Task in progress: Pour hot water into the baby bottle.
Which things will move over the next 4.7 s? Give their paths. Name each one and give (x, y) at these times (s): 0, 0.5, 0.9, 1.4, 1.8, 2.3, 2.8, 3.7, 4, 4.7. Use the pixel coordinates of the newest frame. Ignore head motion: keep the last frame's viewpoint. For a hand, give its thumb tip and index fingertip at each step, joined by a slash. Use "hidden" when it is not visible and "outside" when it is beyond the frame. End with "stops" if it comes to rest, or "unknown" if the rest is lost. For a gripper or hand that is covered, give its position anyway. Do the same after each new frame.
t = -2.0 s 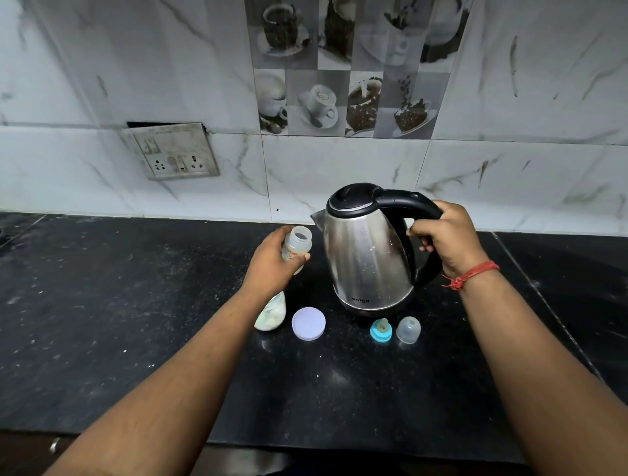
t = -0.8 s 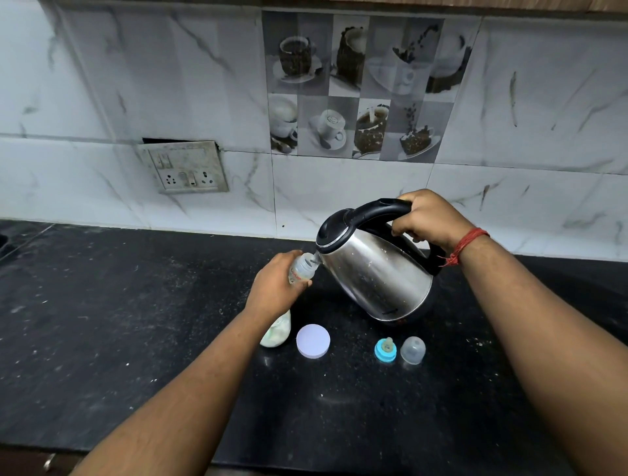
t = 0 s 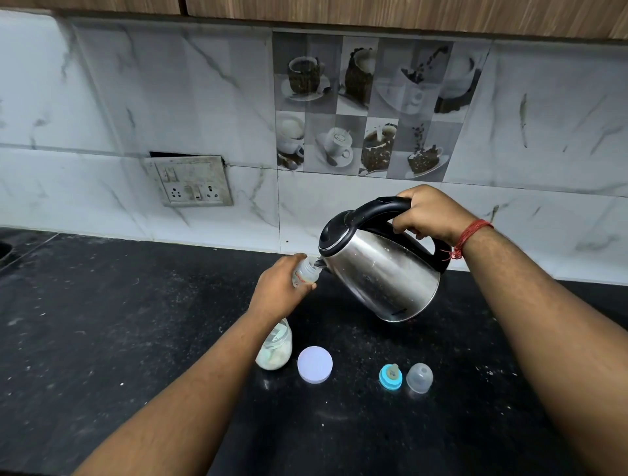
steel electric kettle with black handle: (381, 263) (380, 255) (380, 255) (382, 254) (386, 253) (388, 252) (389, 251) (394, 281) (386, 282) (353, 278)
clear baby bottle: (304, 272) (304, 269) (304, 268) (305, 270) (307, 270) (309, 270) (310, 271) (319, 290) (318, 301) (328, 309)
left hand: (315, 284)/(305, 255) (313, 282)/(302, 252) (314, 280)/(303, 252) (315, 281)/(298, 247) (317, 283)/(290, 236) (318, 282)/(293, 235) (321, 282)/(297, 235) (329, 295)/(302, 254) (328, 309)/(303, 268) (341, 317)/(317, 274)
right hand: (396, 229)/(394, 222) (394, 221)/(394, 213) (391, 221)/(392, 214) (392, 220)/(392, 212) (395, 220)/(394, 212) (396, 217)/(398, 211) (396, 217)/(396, 209) (423, 256)/(425, 246) (414, 266)/(417, 258) (379, 276)/(379, 266)

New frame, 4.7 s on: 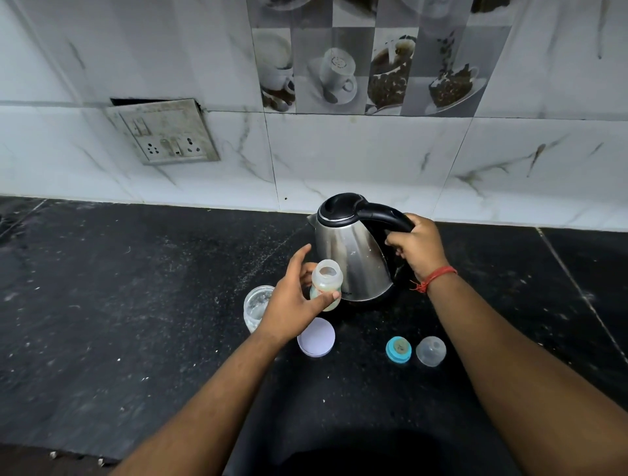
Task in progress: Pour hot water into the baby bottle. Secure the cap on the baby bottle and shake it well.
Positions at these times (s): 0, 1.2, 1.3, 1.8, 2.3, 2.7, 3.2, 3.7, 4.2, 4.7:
steel electric kettle with black handle: (355, 248) (367, 258) (363, 248) stops
clear baby bottle: (326, 286) (342, 304) (344, 309) (355, 341) (348, 349) (334, 333) (337, 315) (342, 303) (342, 296) (342, 295)
blue bottle ring with nipple: (398, 349) (398, 349) (398, 349) (398, 349) (396, 347) (375, 303) (346, 293) (351, 278) (351, 271) (350, 270)
left hand: (340, 295)/(313, 245) (355, 319)/(332, 265) (356, 324)/(335, 270) (364, 358)/(349, 305) (356, 363)/(350, 318) (348, 345)/(337, 310) (351, 322)/(342, 287) (356, 308)/(350, 275) (355, 299)/(351, 263) (357, 297)/(350, 263)
right hand: (387, 243)/(388, 232) (400, 259)/(424, 233) (408, 258)/(438, 237) (392, 356)/(408, 318) (390, 355)/(400, 330) (371, 316)/(376, 293) (347, 308)/(346, 280) (357, 296)/(345, 263) (352, 289)/(349, 259) (354, 289)/(356, 250)

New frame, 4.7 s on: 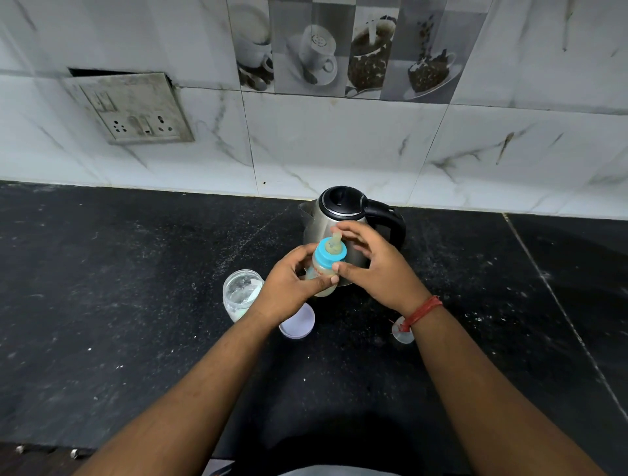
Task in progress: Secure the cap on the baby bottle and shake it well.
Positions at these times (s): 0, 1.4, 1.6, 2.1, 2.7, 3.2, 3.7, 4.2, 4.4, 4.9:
clear baby bottle: (323, 276) (336, 277) (330, 270) (333, 273) (337, 269) (335, 265) (333, 257) (327, 286) (328, 300) (343, 318)
blue bottle ring with nipple: (331, 251) (348, 251) (346, 248) (345, 245) (344, 237) (339, 230) (342, 227) (335, 266) (339, 282) (359, 305)
left hand: (337, 278)/(330, 245) (348, 282)/(343, 247) (344, 275)/(339, 243) (345, 278)/(340, 244) (345, 271)/(343, 239) (342, 262)/(338, 233) (344, 254)/(336, 221) (345, 288)/(331, 260) (345, 304)/(331, 275) (360, 327)/(351, 295)
right hand: (334, 270)/(336, 232) (336, 266)/(341, 239) (329, 262)/(342, 237) (333, 255)/(335, 236) (335, 250)/(333, 229) (330, 242)/(329, 219) (333, 236)/(336, 215) (343, 263)/(354, 241) (374, 289)/(385, 274) (393, 338)/(408, 316)

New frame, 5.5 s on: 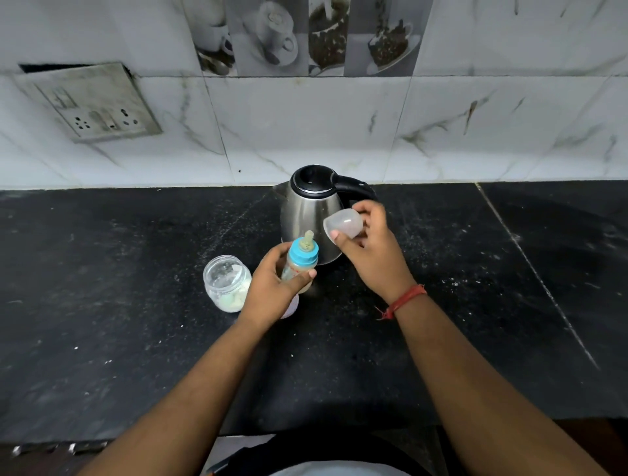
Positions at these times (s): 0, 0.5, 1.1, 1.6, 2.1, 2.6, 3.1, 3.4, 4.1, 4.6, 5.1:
clear baby bottle: (297, 274) (282, 262) (292, 260) (298, 257) (309, 258) (316, 255) (336, 238) (364, 213) (397, 175) (371, 182) (335, 213)
blue bottle ring with nipple: (304, 251) (289, 240) (299, 236) (300, 227) (313, 224) (320, 221) (347, 204) (382, 178) (437, 161) (403, 156) (356, 180)
clear dome bottle cap: (343, 225) (283, 225) (296, 222) (295, 211) (309, 208) (318, 205) (348, 188) (387, 160) (452, 154) (413, 145) (362, 163)
left hand: (314, 273)/(300, 245) (301, 258)/(285, 233) (308, 256)/(296, 228) (310, 246)/(299, 226) (323, 241)/(317, 225) (326, 240)/(327, 229) (311, 206)/(287, 168) (297, 201)/(273, 153) (301, 197)/(274, 150) (300, 191)/(273, 147) (294, 186)/(267, 142)
right hand: (333, 234)/(351, 210) (285, 240)/(285, 203) (298, 243)/(302, 200) (316, 230)/(312, 181) (305, 253)/(324, 182) (307, 251)/(326, 181) (321, 237)/(351, 170) (358, 207)/(398, 141) (392, 169)/(455, 141) (369, 171)/(420, 133) (330, 202)/(368, 147)

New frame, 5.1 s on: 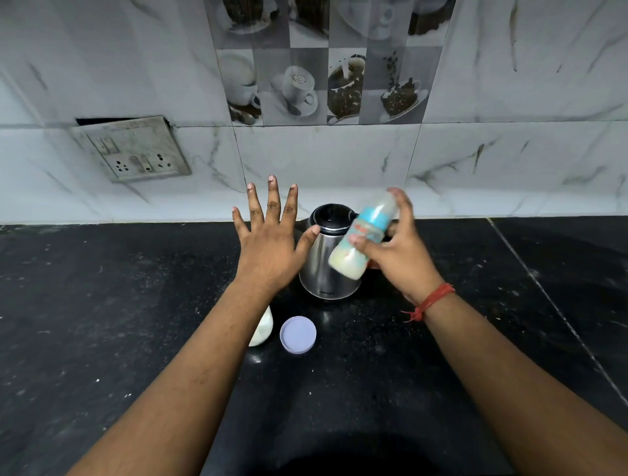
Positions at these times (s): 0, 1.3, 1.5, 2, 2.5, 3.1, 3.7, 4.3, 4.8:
clear baby bottle: (355, 250) (397, 204) (361, 235) (376, 224) (403, 205) (388, 212) (384, 211) (385, 210) (353, 250)
blue bottle ring with nipple: (375, 220) (432, 189) (380, 204) (406, 203) (442, 192) (424, 197) (419, 193) (419, 192) (367, 216)
clear dome bottle cap: (383, 207) (448, 182) (387, 191) (418, 193) (458, 187) (439, 190) (433, 186) (434, 184) (373, 202)
left hand: (317, 225)/(292, 185) (316, 218)/(292, 179) (318, 216)/(295, 177) (314, 216)/(290, 176) (310, 214)/(286, 175) stops
right hand: (350, 240)/(385, 190) (400, 192)/(453, 174) (358, 222)/(395, 178) (377, 218)/(423, 182) (412, 193)/(463, 179) (394, 203)/(442, 183) (392, 198)/(439, 177) (392, 197)/(442, 175) (352, 231)/(385, 183)

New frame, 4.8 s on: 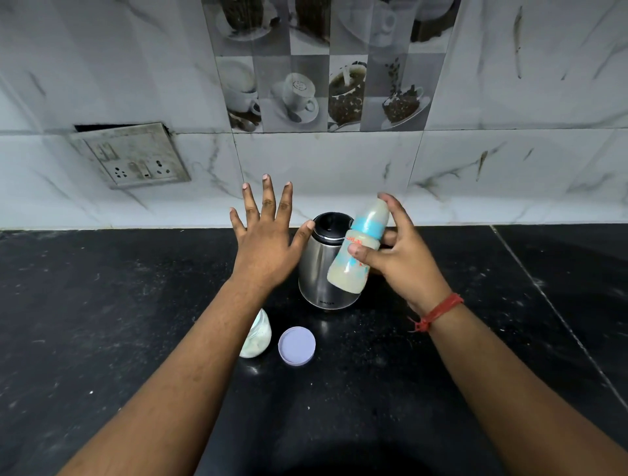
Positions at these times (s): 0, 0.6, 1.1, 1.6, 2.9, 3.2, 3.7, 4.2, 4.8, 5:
clear baby bottle: (353, 262) (378, 236) (392, 229) (357, 257) (362, 257) (366, 251) (386, 226) (363, 256) (358, 258) (384, 227)
blue bottle ring with nipple: (368, 228) (411, 210) (427, 204) (381, 227) (378, 222) (387, 217) (421, 201) (379, 221) (380, 224) (421, 205)
clear dome bottle cap: (374, 213) (425, 200) (441, 195) (392, 215) (384, 208) (395, 204) (436, 191) (385, 205) (389, 211) (436, 196)
right hand: (353, 243)/(386, 194) (384, 225)/(434, 184) (400, 214)/(452, 186) (363, 240)/(407, 199) (363, 236)/(397, 188) (369, 232)/(407, 185) (395, 208)/(444, 179) (365, 236)/(396, 187) (364, 242)/(397, 193) (393, 217)/(440, 187)

